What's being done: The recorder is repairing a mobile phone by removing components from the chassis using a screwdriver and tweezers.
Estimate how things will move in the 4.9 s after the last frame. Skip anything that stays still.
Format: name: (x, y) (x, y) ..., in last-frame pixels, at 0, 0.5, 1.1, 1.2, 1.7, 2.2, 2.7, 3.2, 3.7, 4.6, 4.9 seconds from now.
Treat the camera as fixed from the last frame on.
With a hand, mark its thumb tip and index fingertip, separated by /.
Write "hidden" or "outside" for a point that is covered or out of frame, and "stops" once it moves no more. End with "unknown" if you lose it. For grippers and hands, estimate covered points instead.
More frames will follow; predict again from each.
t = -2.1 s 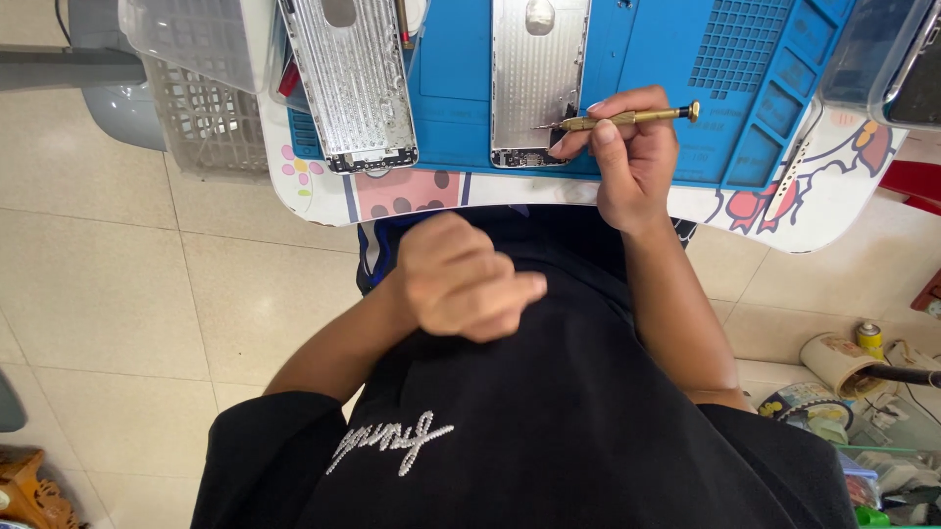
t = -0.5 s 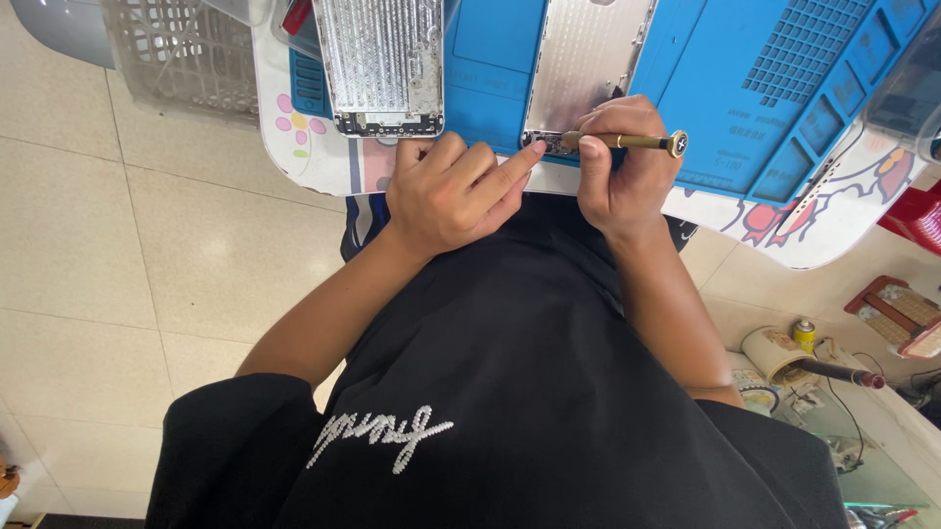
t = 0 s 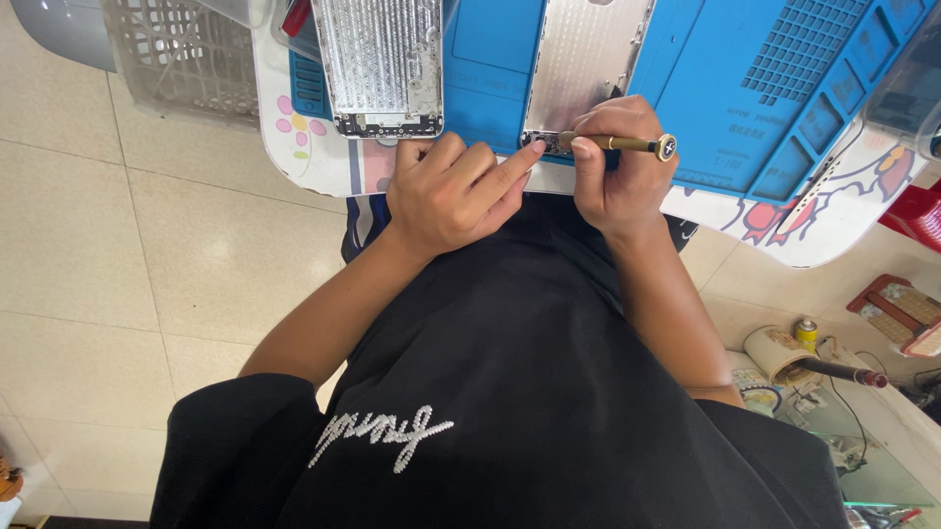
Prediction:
gold precision screwdriver: (612, 143) (598, 152) (582, 159) (580, 162) (560, 161) (569, 162) (563, 163) (569, 166) (566, 168) (644, 162) (757, 101)
right hand: (574, 127)/(590, 125) (555, 139)/(581, 132) (564, 162)/(605, 138) (554, 163)/(580, 140) (550, 163)/(597, 171) (569, 172)/(588, 147) (553, 174)/(588, 178) (555, 178)/(599, 182) (550, 184)/(599, 187) (626, 170)/(643, 158) (743, 106)/(767, 89)

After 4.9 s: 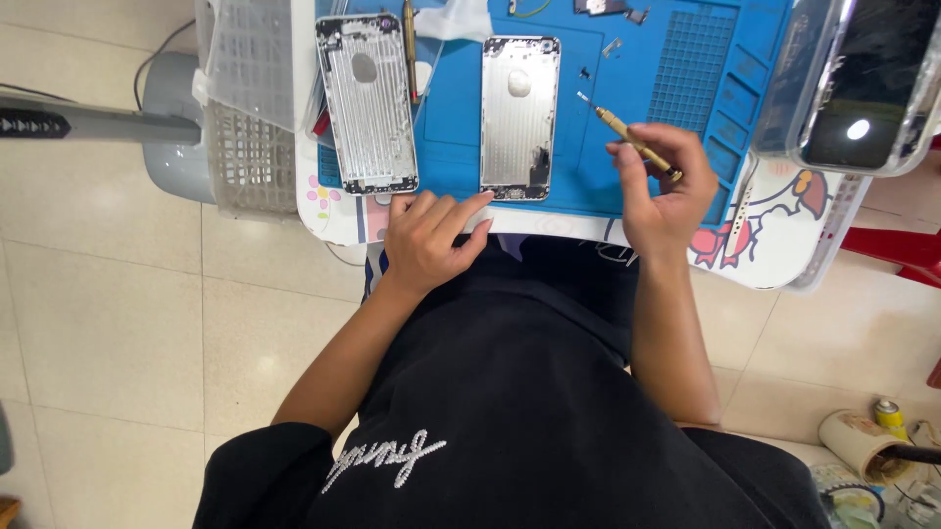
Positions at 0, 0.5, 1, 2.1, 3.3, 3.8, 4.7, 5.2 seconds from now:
gold precision screwdriver: (632, 140) (616, 150) (612, 143) (627, 120) (622, 115) (601, 156) (580, 157) (575, 157)
left hand: (486, 217)/(488, 193) (522, 194)/(530, 177) (524, 199)/(534, 176) (480, 196)/(515, 157) (507, 192)/(516, 175) (517, 185)/(510, 146) (515, 191)/(510, 176) (514, 184)/(509, 173)
right hand: (624, 144)/(635, 131) (608, 149)/(616, 135) (603, 142)/(609, 126) (622, 122)/(627, 112) (618, 113)/(620, 109) (614, 145)/(599, 148) (591, 148)/(572, 152) (586, 148)/(570, 154)

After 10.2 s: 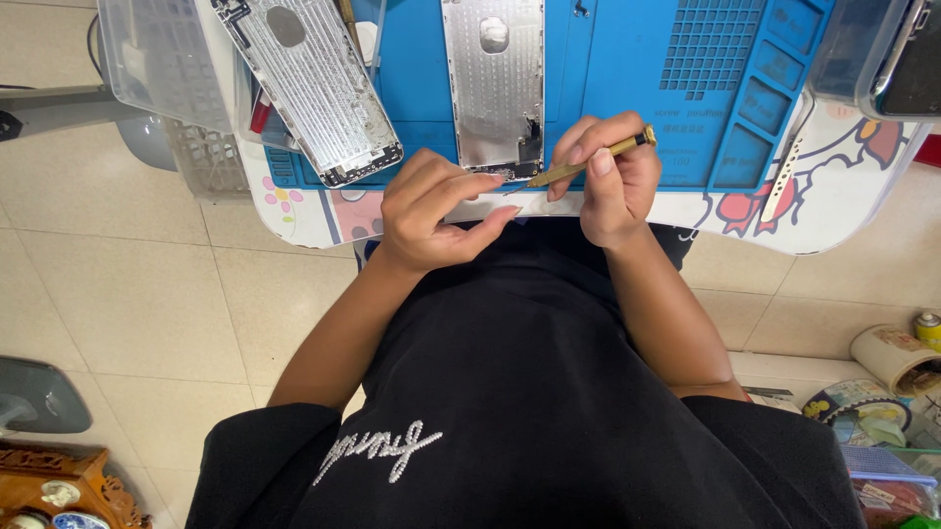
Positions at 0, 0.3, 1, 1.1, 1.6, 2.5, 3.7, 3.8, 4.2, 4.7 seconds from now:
gold precision screwdriver: (585, 162) (597, 149) (543, 179) (533, 187) (523, 183) (520, 182) (474, 189) hidden hidden hidden
left hand: (510, 200)/(498, 182) (471, 222)/(467, 197) (476, 257)/(449, 254) (468, 266)/(453, 258) (468, 266)/(451, 255) (471, 264)/(452, 253) (477, 274)/(450, 259) (477, 273)/(450, 258) (481, 268)/(449, 260) (477, 264)/(454, 259)
right hand: (596, 151)/(583, 151) (612, 140)/(596, 138) (545, 185)/(540, 165) (527, 191)/(527, 172) (513, 191)/(518, 175) (506, 179)/(512, 175) (478, 187)/(501, 187) (476, 202)/(499, 198) (476, 212)/(491, 196) (467, 214)/(497, 199)

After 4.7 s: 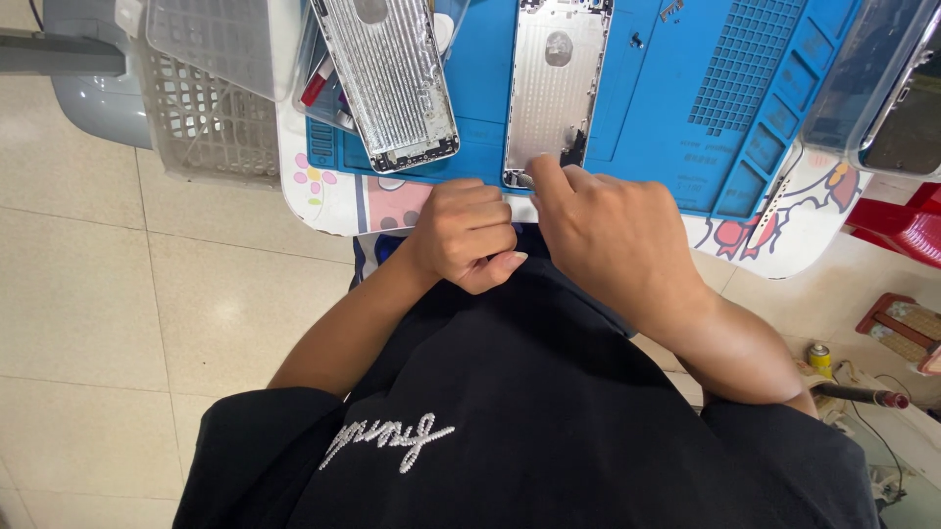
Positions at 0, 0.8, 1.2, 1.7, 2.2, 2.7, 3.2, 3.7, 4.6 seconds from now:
gold precision screwdriver: hidden hidden hidden (529, 179) (695, 121) (710, 137) (700, 112) (708, 104) (745, 67)
left hand: (522, 253)/(495, 247) (523, 252)/(497, 245) (523, 250)/(497, 244) (526, 248)/(497, 244) (527, 241)/(499, 242) (542, 218)/(542, 209) (545, 196)/(553, 185) (557, 191)/(582, 155) (557, 190)/(572, 167)
right hand: (524, 202)/(557, 189) (546, 201)/(555, 199) (545, 200)/(551, 195) (535, 192)/(562, 197) (691, 126)/(704, 124) (704, 126)/(703, 126) (720, 99)/(691, 100) (733, 97)/(707, 92) (709, 76)/(704, 72)

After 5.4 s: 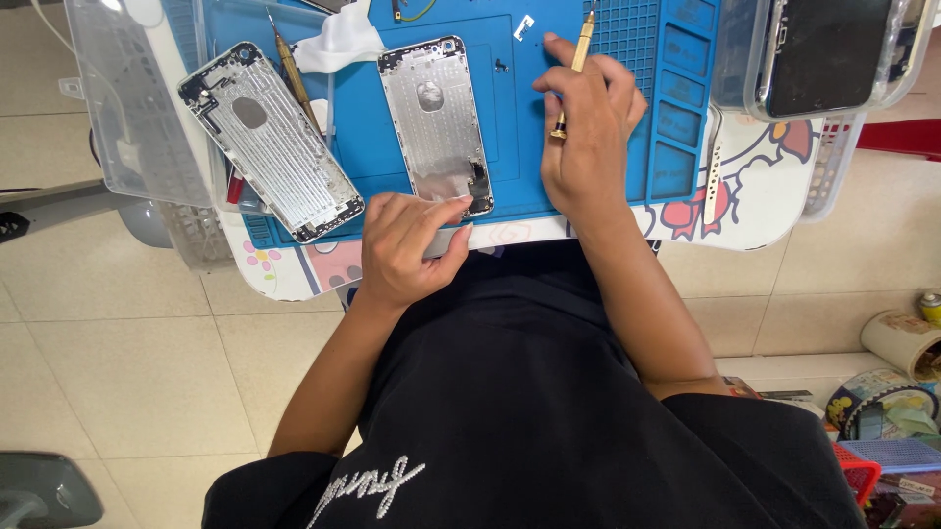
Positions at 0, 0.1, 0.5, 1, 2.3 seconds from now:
gold precision screwdriver: (575, 71) (571, 69) (595, 71) (602, 84) (594, 89)
right hand: (551, 95)/(541, 85) (544, 96)/(536, 86) (561, 88)/(553, 73) (620, 95)/(575, 77) (617, 94)/(574, 82)

